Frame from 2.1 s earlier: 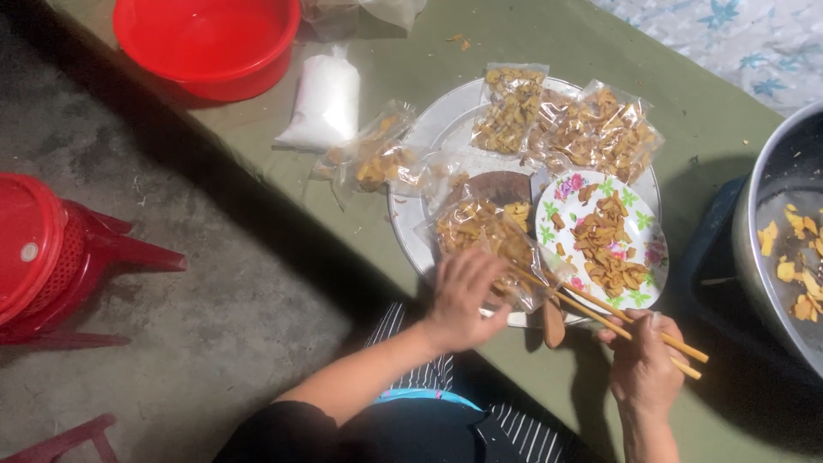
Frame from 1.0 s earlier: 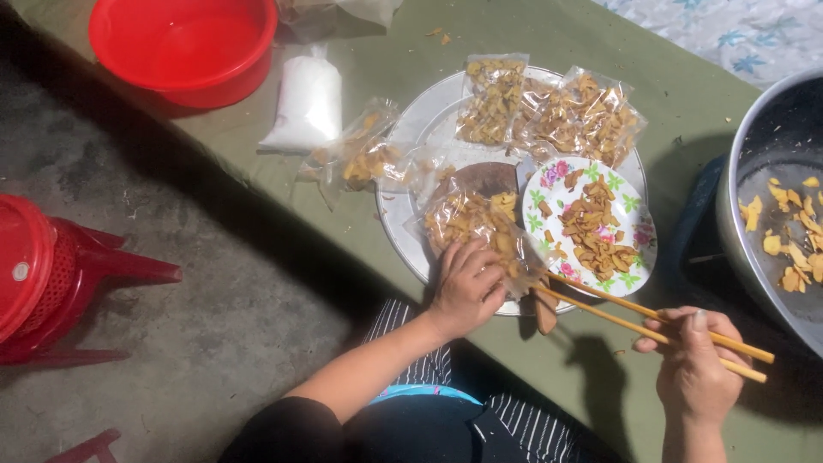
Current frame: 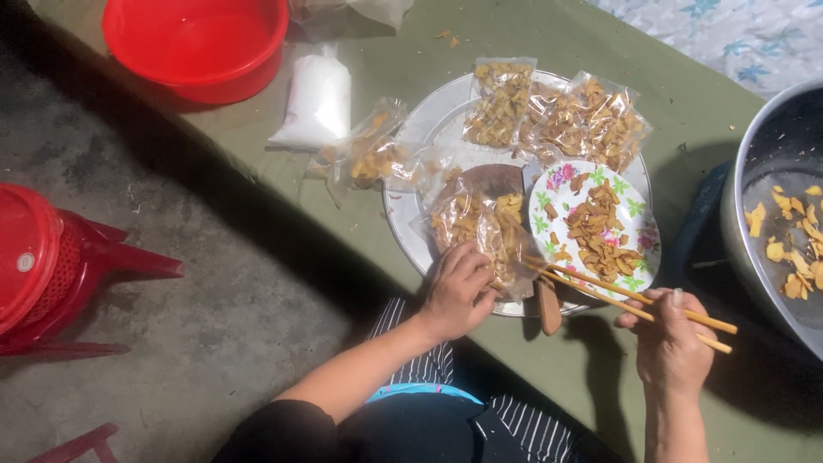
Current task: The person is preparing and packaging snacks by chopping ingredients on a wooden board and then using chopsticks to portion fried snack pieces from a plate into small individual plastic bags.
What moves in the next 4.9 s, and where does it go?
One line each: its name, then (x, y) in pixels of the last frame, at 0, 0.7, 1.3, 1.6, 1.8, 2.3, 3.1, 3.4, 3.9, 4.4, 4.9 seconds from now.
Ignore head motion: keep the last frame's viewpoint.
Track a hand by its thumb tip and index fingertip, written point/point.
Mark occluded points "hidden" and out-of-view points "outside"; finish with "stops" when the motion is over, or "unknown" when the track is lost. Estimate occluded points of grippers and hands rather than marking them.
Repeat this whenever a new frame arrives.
pair of wooden chopsticks: (630, 302) (623, 303) (623, 301) (614, 300) (618, 300) (613, 304) (668, 319) (624, 318) (678, 296) (605, 255) (595, 254)
left hand: (493, 288)/(493, 281) (490, 278)/(483, 279) (494, 276)/(483, 277) (495, 276)/(491, 274) (514, 303)/(492, 286) (519, 301)/(510, 297) (528, 314)/(525, 262) (459, 217)/(472, 187) (474, 206)/(457, 201) (464, 198)/(463, 195) (454, 188)/(453, 190)
right hand: (674, 294)/(657, 301) (668, 288)/(649, 293) (666, 288)/(651, 295) (656, 285)/(641, 295) (663, 288)/(647, 296) (664, 292)/(646, 300) (745, 316)/(720, 316) (668, 301)/(654, 305) (710, 294)/(696, 292) (590, 276)/(600, 261) (580, 276)/(584, 261)

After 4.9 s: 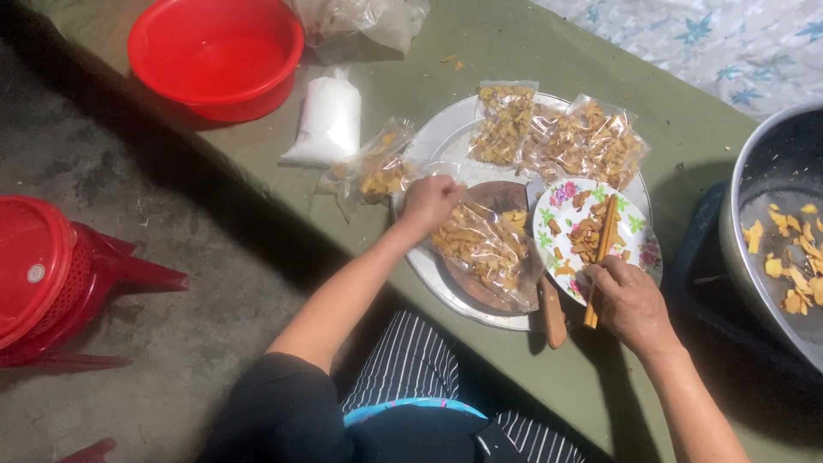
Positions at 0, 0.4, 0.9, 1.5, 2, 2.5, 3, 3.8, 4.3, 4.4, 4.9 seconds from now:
clear plastic bag of fried snack pieces: (485, 247) (484, 246) (484, 254) (498, 244) (499, 235) (501, 235) (503, 232) (507, 221) stops
left hand: (459, 202)/(458, 204) (454, 196)/(453, 197) (534, 259)/(553, 242) (545, 231)/(539, 221) (543, 204)/(543, 196) (541, 199)/(544, 198) (541, 189)/(537, 203) (538, 171)/(537, 170) (529, 169)/(545, 167) (523, 181)/(543, 170) (523, 171)/(526, 171)
right hand: (584, 288)/(587, 274) (595, 279)/(591, 270) (569, 293)/(572, 280) (542, 271)/(548, 258) (558, 250)/(567, 245) (560, 255)/(567, 246) (572, 239)/(583, 233) (579, 208)/(593, 204) (551, 219)/(566, 209) (549, 219)/(561, 209) (556, 199)/(554, 209)

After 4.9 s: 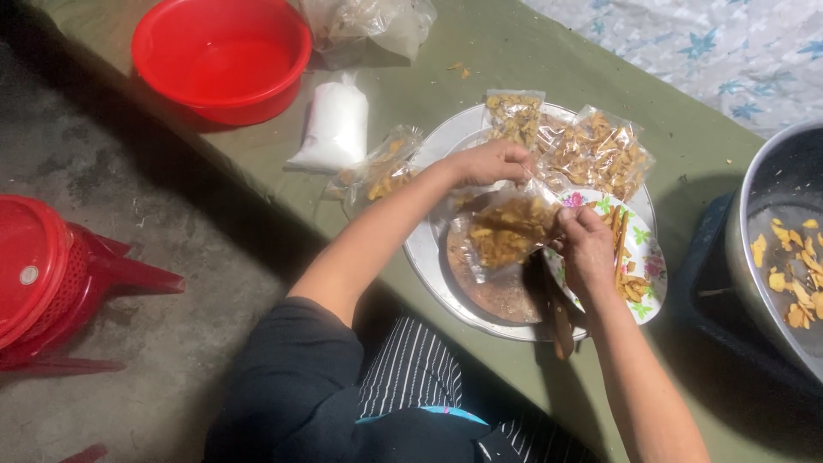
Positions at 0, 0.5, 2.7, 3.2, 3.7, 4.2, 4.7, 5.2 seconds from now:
pair of wooden chopsticks: (617, 264) (617, 264) (617, 264) (617, 264) (617, 264) (617, 264) (617, 264) (728, 327)
clear plastic bag of fried snack pieces: (508, 230) (536, 261) (529, 134) (532, 140) (533, 145) (551, 137) (526, 142) (526, 142)
left hand: (526, 180)/(530, 180) (535, 214)/(538, 197) (530, 91)/(527, 92) (541, 97)/(533, 104) (530, 97)/(532, 81) (546, 125)/(554, 87) (505, 265)/(508, 248) (542, 276)/(529, 260)
right hand: (559, 208)/(557, 218) (580, 213)/(580, 220) unknown

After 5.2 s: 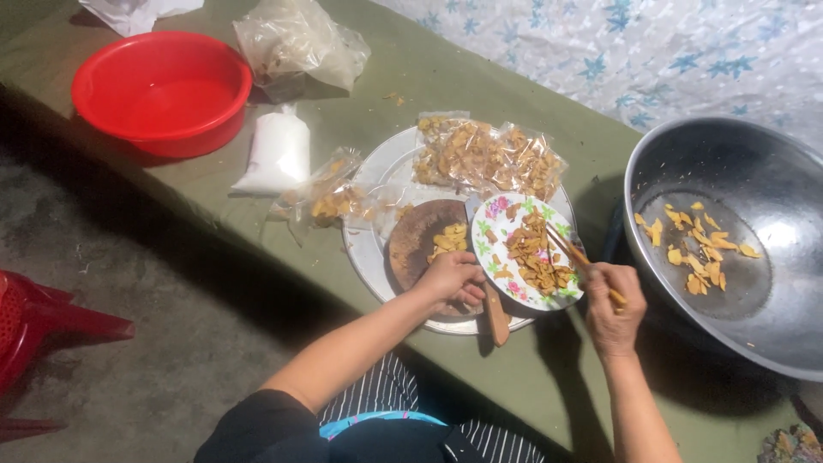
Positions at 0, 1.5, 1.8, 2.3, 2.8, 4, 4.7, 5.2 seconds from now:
pair of wooden chopsticks: (586, 266) (570, 270) (548, 255) (545, 259) (581, 289) (552, 278) (565, 271) (593, 280)
right hand: (592, 270)/(588, 270) (594, 273)/(590, 274) (563, 256)/(561, 258) (557, 259)/(556, 263) (606, 289)/(601, 305) (571, 279)/(566, 279) (580, 274)/(575, 272) (601, 280)/(597, 284)

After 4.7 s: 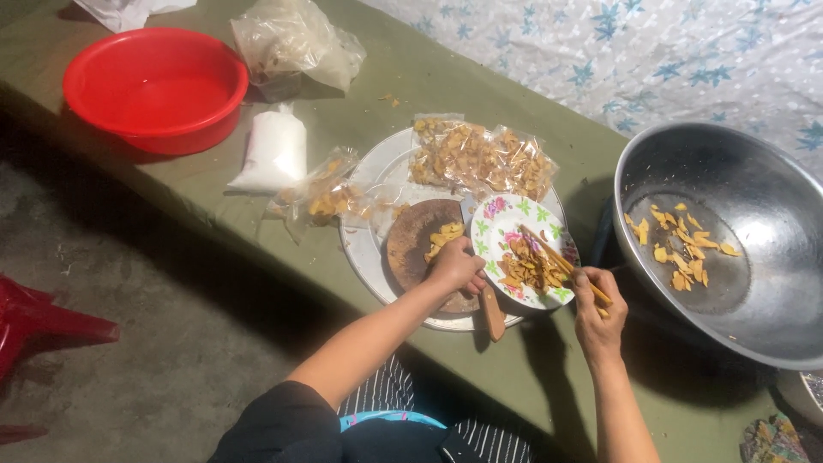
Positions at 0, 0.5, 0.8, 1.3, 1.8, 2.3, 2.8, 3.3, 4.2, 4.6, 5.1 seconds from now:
pair of wooden chopsticks: (566, 269) (593, 277) (582, 293) (601, 326) (596, 299) (589, 310) (624, 305) (572, 340) (574, 339) (592, 297) (529, 253)
white floral plate with snack pieces: (526, 251) (526, 252) (527, 251) (528, 249) (528, 249) (531, 246) (515, 225) (410, 109) (383, 108) stops
left hand: (477, 263)/(469, 247) (482, 263)/(482, 252) (482, 263)/(483, 251) (483, 260)/(484, 252) (480, 261)/(476, 245) (491, 259)/(485, 243) (467, 224)/(464, 213) (368, 125)/(368, 114) (362, 120)/(344, 117) (371, 150)/(353, 109) (404, 250)/(375, 214)
right hand: (580, 271)/(575, 270) (600, 277)/(596, 282) (601, 301)/(594, 304) (611, 339)/(604, 336) (599, 303)/(598, 303) (593, 328)/(591, 318) (705, 344)/(663, 330) (642, 361)/(611, 351) (641, 357)/(613, 349) (642, 322)/(627, 321) (527, 301)/(523, 279)

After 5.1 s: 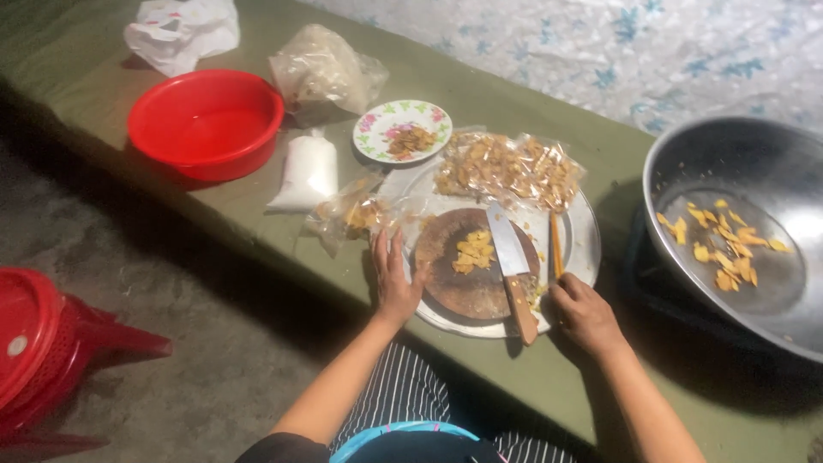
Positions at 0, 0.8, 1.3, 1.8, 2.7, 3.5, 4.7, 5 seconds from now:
pair of wooden chopsticks: (557, 264) (548, 265) (548, 265) (548, 265) (548, 265) (548, 265) (819, 231) (776, 230)
left hand: (429, 265)/(399, 230) (431, 263)/(404, 232) (431, 265)/(406, 234) (431, 263)/(409, 235) stops
right hand: (557, 313)/(551, 289) (590, 358)/(601, 338) (592, 355)/(600, 340) (589, 353)/(596, 342) (617, 330)/(629, 315) (553, 326)/(544, 296) outside outside

